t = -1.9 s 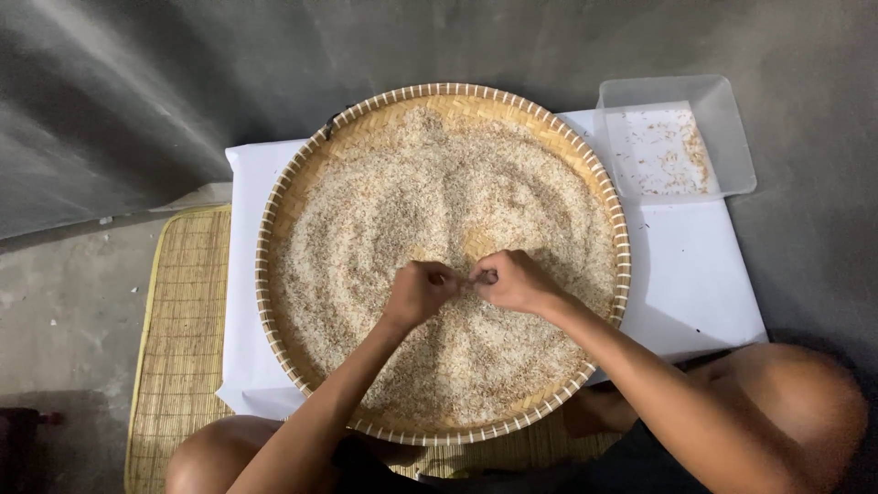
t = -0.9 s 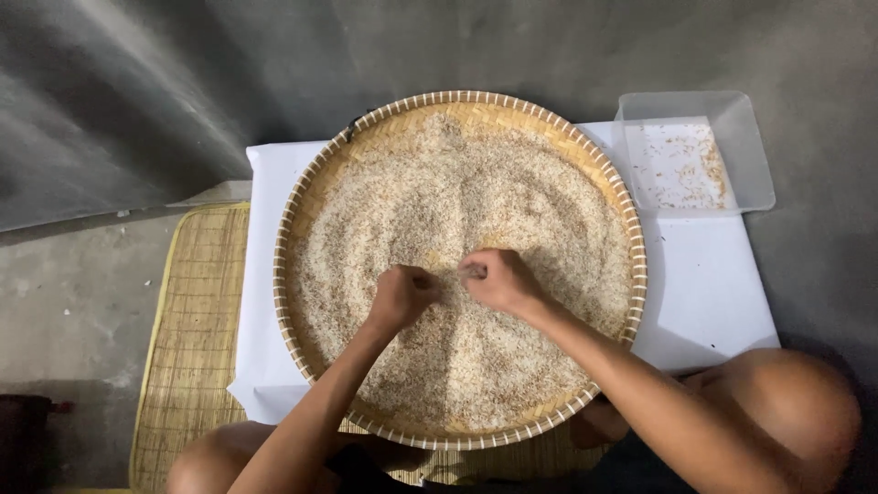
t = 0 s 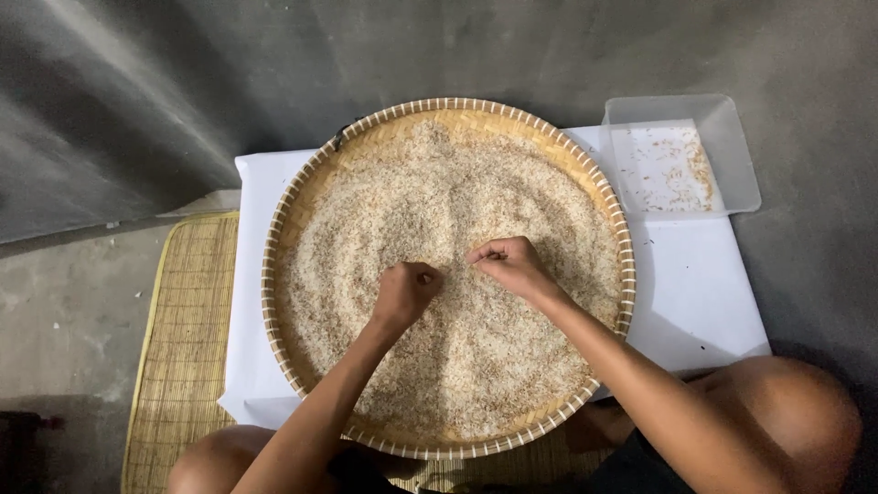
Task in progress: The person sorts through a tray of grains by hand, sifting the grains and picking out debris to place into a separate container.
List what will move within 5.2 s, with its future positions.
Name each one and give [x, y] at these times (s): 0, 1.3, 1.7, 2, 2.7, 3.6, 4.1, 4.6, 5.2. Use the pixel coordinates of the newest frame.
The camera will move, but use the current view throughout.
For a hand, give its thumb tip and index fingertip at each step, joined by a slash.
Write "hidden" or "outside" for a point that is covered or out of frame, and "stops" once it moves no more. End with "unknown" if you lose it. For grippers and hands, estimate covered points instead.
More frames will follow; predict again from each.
left hand: [441, 282]/[441, 280] [420, 266]/[423, 267] [431, 290]/[431, 287] [403, 262]/[410, 262] [433, 260]/[441, 265] [409, 289]/[413, 288] [400, 302]/[408, 302] [372, 270]/[379, 270] [401, 293]/[399, 287]
right hand: [481, 269]/[466, 261] [472, 270]/[471, 268] [478, 255]/[468, 253] [474, 281]/[473, 277] [471, 255]/[460, 250] [468, 251]/[455, 243] [445, 282]/[436, 275] [423, 296]/[426, 296] [421, 308]/[418, 300]

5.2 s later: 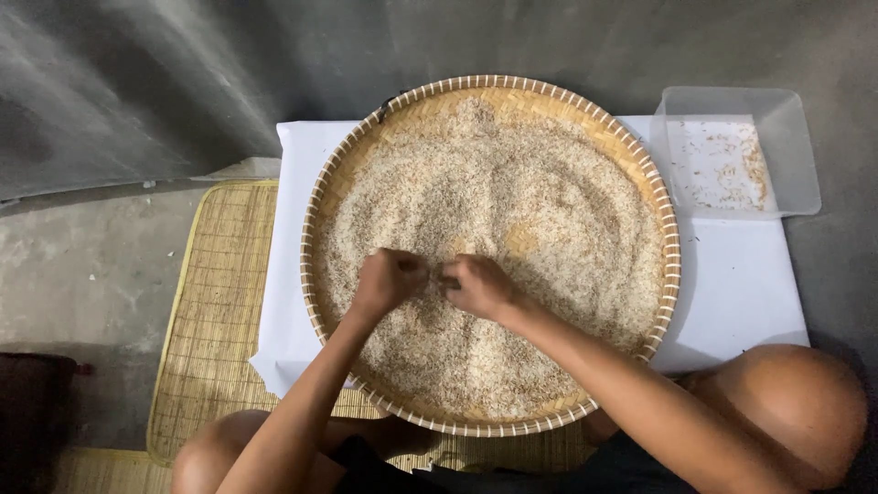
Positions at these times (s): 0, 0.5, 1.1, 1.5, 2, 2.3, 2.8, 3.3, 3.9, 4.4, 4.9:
pile of rice grains: [491, 258] [491, 258] [491, 258] [491, 258] [491, 258] [491, 258] [491, 258] [475, 268] [476, 263] [478, 242] [481, 258]
left hand: [424, 276]/[422, 269] [412, 278]/[410, 275] [392, 246]/[404, 246] [413, 274]/[419, 273] [400, 233]/[411, 245] [517, 200]/[524, 216] [812, 90]/[761, 102] [365, 186]/[344, 172] [375, 163]/[369, 154] [421, 125]/[432, 116] [464, 173]/[479, 194]
right hand: [444, 291]/[442, 283] [445, 268]/[434, 264] [436, 268]/[433, 270] [435, 283]/[433, 274] [457, 257]/[463, 279] [558, 217]/[554, 233] [823, 114]/[789, 127] [568, 224]/[597, 193] [553, 166]/[565, 143] [529, 120]/[519, 115] [509, 194]/[509, 218]

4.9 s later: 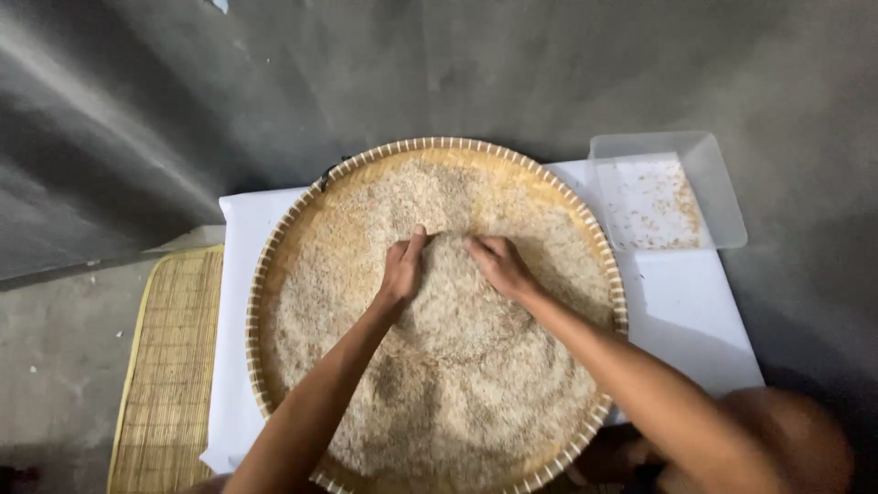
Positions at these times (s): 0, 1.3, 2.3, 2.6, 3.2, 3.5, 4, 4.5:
pile of rice grains: [446, 309] [443, 316] [447, 300] [445, 306] [451, 309] [452, 306] [452, 288] [447, 275]
left hand: [422, 228]/[440, 245] [351, 326]/[319, 298] [451, 375]/[473, 320] [439, 334]/[457, 270] [378, 276]/[369, 260] [398, 277]/[410, 264] [395, 277]/[414, 257] [375, 223]/[409, 201]
right hand: [468, 242]/[471, 265] [514, 307]/[547, 266] [497, 347]/[462, 295] [482, 323]/[465, 258] [510, 256]/[516, 240] [493, 261]/[484, 256] [508, 262]/[486, 253] [511, 208]/[479, 193]

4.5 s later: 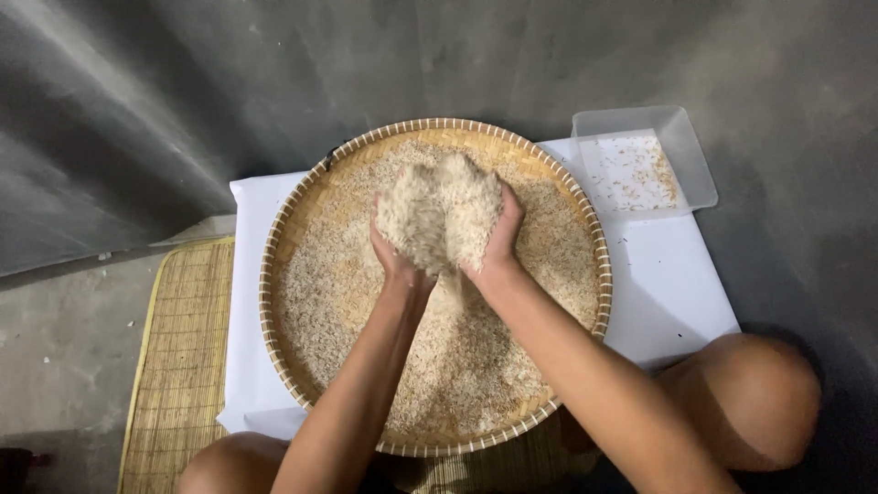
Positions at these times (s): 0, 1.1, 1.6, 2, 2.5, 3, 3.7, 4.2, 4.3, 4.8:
pile of rice grains: [440, 240] [439, 258] [438, 280] [444, 268] [439, 248] [444, 243] [439, 286] stops
left hand: [373, 195]/[404, 177] [385, 172]/[405, 149] [391, 211]/[384, 208] [396, 220]/[411, 218] [374, 214]/[413, 189] [371, 156]/[426, 120] [455, 354]/[461, 290] [397, 274]/[403, 228] [392, 272]/[385, 238] [456, 312]/[437, 270]
right hand: [499, 181]/[470, 170] [477, 155]/[453, 139] [475, 204]/[476, 185] [473, 193]/[463, 191] [493, 177]/[476, 173] [486, 136]/[442, 109] [470, 341]/[452, 279] [478, 241]/[468, 214] [488, 238]/[486, 210] [456, 290]/[465, 257]

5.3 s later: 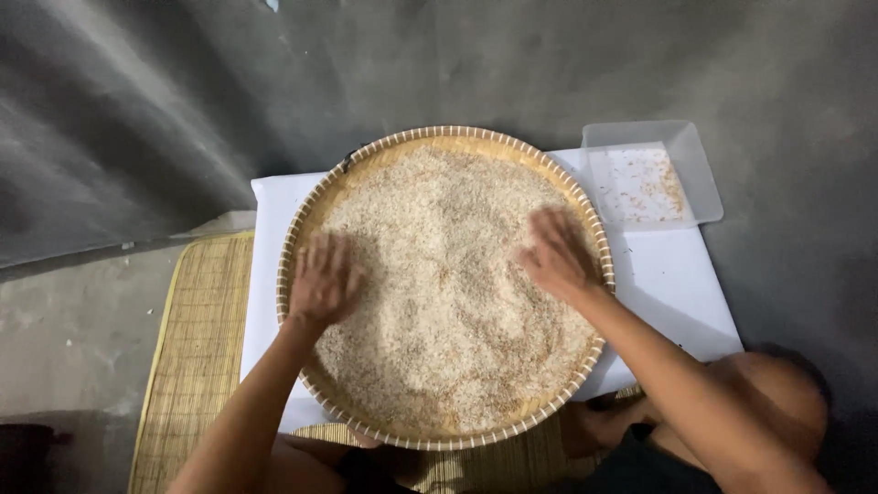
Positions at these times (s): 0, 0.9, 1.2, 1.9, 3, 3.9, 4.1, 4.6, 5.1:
left hand: [358, 280]/[351, 249] [386, 199]/[377, 181] [409, 188]/[413, 179] [432, 232]/[440, 252] [428, 283]/[415, 253] [450, 295]/[447, 247] [430, 276]/[421, 234] [465, 414]/[463, 326] [422, 293]/[434, 231]
right hand: [516, 255]/[526, 219] [483, 178]/[481, 165] [457, 163]/[448, 165] [461, 239]/[464, 253] [493, 268]/[496, 233] [469, 298]/[460, 250] [486, 270]/[483, 232] [521, 390]/[489, 312] [491, 277]/[466, 227]

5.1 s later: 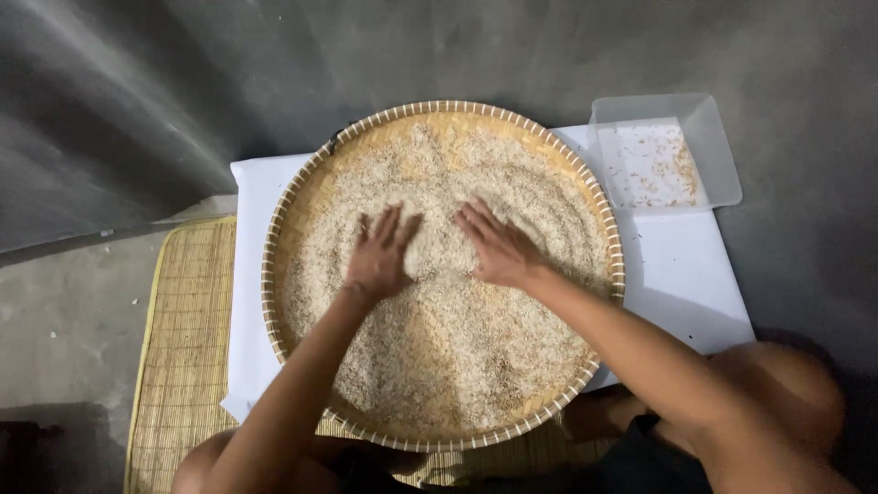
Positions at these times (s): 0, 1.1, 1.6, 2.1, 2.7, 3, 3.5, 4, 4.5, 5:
pile of rice grains: [444, 272] [448, 266] [443, 271] [442, 273] [441, 277] [442, 290] [445, 276] stops
left hand: [410, 281]/[421, 215] [444, 274]/[442, 235] [434, 281]/[437, 245] [391, 255]/[376, 218] [406, 257]/[381, 223] [419, 251]/[412, 221] [465, 309]/[458, 260] [450, 296]/[449, 261] [451, 285]/[452, 283] [442, 262]/[447, 262]
right hand: [483, 263]/[455, 210] [460, 301]/[449, 260] [471, 311]/[464, 272] [497, 248]/[494, 215] [485, 237]/[496, 200] [483, 249]/[484, 219] [476, 289]/[463, 249] [486, 287]/[479, 260] [484, 297]/[488, 307] [458, 316]/[455, 311]

